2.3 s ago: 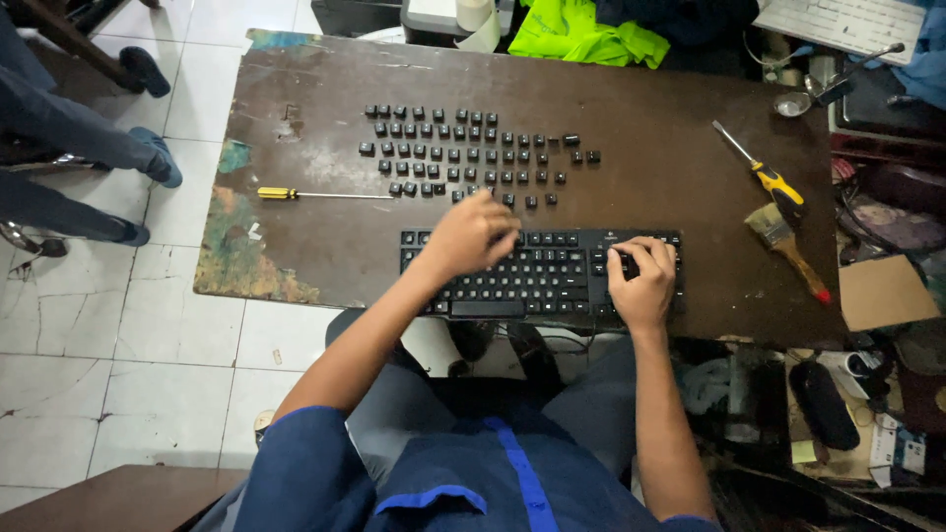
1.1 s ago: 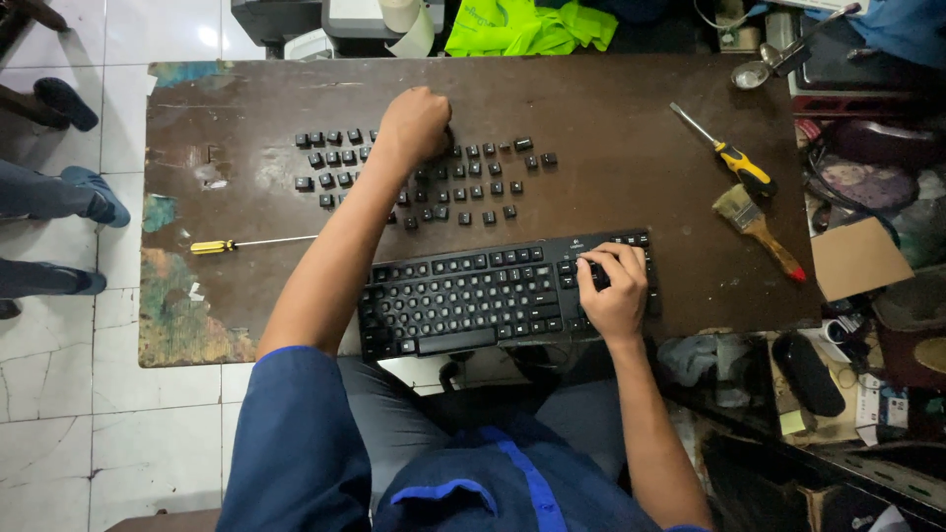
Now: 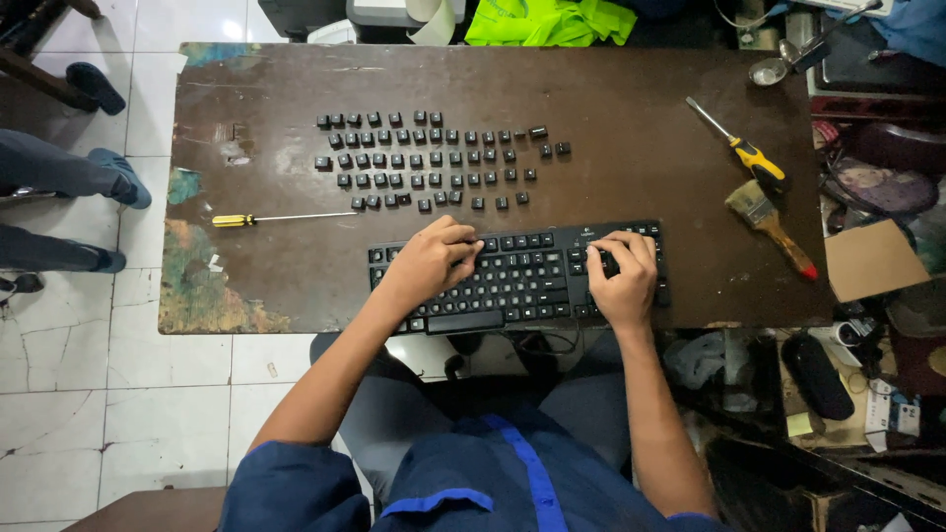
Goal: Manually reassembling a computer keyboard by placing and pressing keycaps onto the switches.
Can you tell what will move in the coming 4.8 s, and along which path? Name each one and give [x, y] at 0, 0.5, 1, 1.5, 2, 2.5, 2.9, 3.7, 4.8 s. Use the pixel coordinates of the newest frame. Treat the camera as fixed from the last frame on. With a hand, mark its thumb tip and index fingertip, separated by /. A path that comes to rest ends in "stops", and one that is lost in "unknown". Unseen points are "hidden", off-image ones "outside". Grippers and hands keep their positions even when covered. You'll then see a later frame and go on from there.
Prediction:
black keycap: [436, 117] [436, 117] [436, 117] [436, 117] [439, 118] [454, 110] [451, 252] [468, 247] hidden
left hand: [472, 261]/[473, 255] [474, 261]/[483, 252] [475, 254]/[478, 250] [431, 126]/[437, 109] [419, 116]/[438, 113] [445, 116]/[453, 111] [454, 261]/[454, 248] [457, 259]/[458, 245] [411, 154]/[409, 147]
right hand: [593, 248]/[594, 248] [591, 249]/[593, 246] [592, 249]/[594, 247] [592, 247]/[595, 244] [595, 246]/[596, 243] [594, 245]/[595, 243] [590, 249]/[592, 248] [482, 261]/[479, 248] [490, 271]/[473, 257]

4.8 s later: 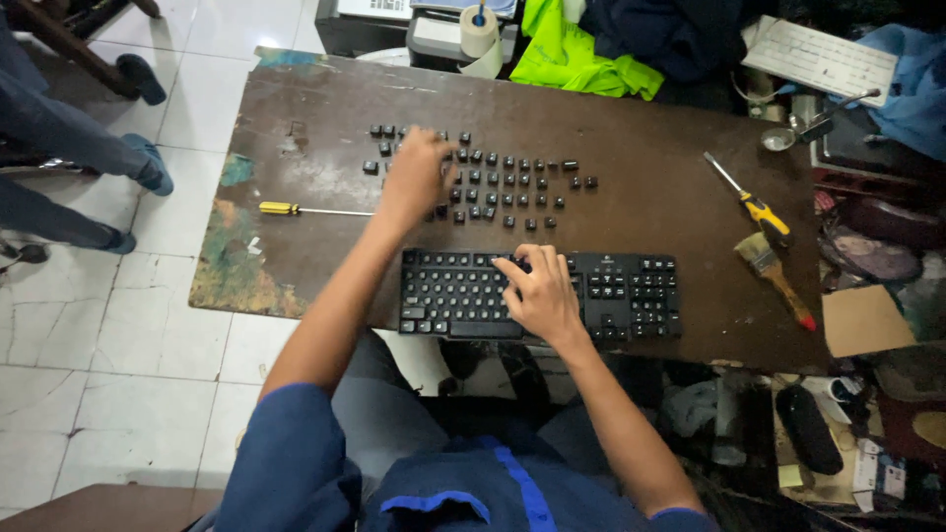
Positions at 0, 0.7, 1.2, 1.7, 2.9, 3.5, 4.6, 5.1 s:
black keycap: [464, 137] [474, 137] [495, 256] [481, 257] stops
left hand: [456, 168]/[456, 161] [464, 138]/[471, 134] [495, 272]/[500, 218] [471, 269]/[481, 236] [470, 270]/[471, 269] stops
right hand: [516, 283]/[502, 269] [519, 275]/[497, 256] [505, 279]/[505, 261] [493, 263]/[491, 250] [483, 269]/[484, 265] [487, 267]/[484, 262] stops

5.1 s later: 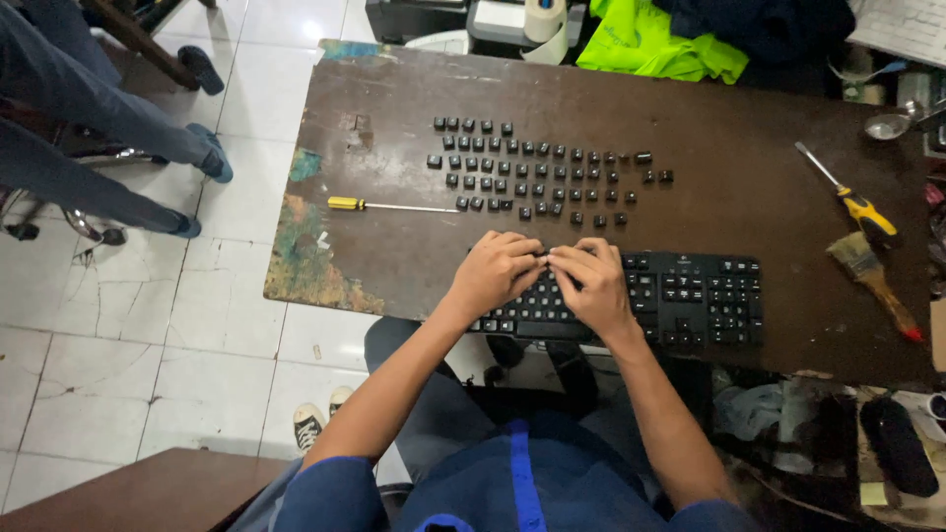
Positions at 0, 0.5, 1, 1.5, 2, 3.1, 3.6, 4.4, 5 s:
black keycap: [507, 129] [507, 129] [507, 129] [507, 129] [507, 129] [507, 129] [507, 129] [507, 129] [523, 151]
left hand: [541, 268]/[536, 269] [537, 269]/[539, 265] [536, 270]/[537, 257] [537, 262]/[537, 254] [537, 266]/[538, 261] [539, 264]/[541, 254] [536, 266]/[541, 255] [532, 228]/[534, 222] [505, 131]/[507, 123]

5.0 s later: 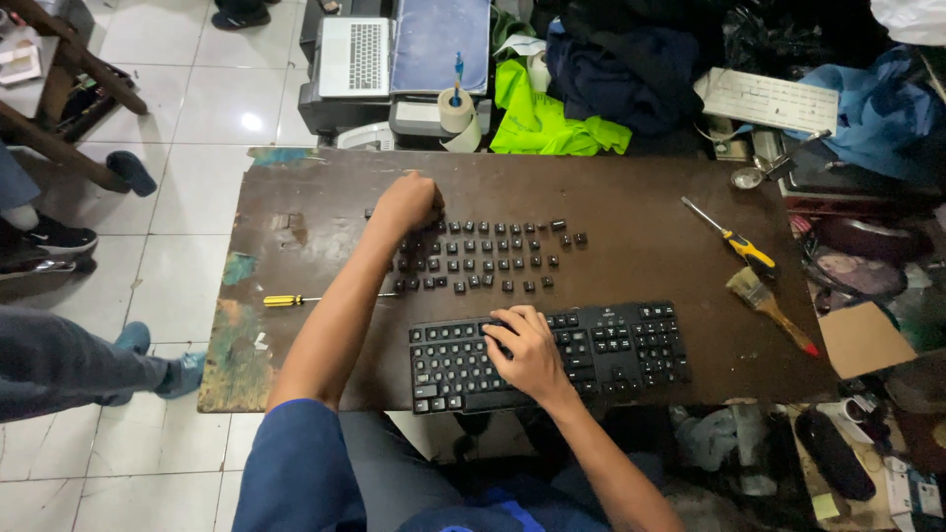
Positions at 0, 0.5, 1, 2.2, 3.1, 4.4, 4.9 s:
black keycap: [446, 238] [461, 255] [474, 336] [465, 332] stops
left hand: [431, 214]/[432, 207] [478, 265]/[471, 258] [472, 344]/[467, 329] [466, 340]/[464, 328] [465, 341]/[466, 336] stops

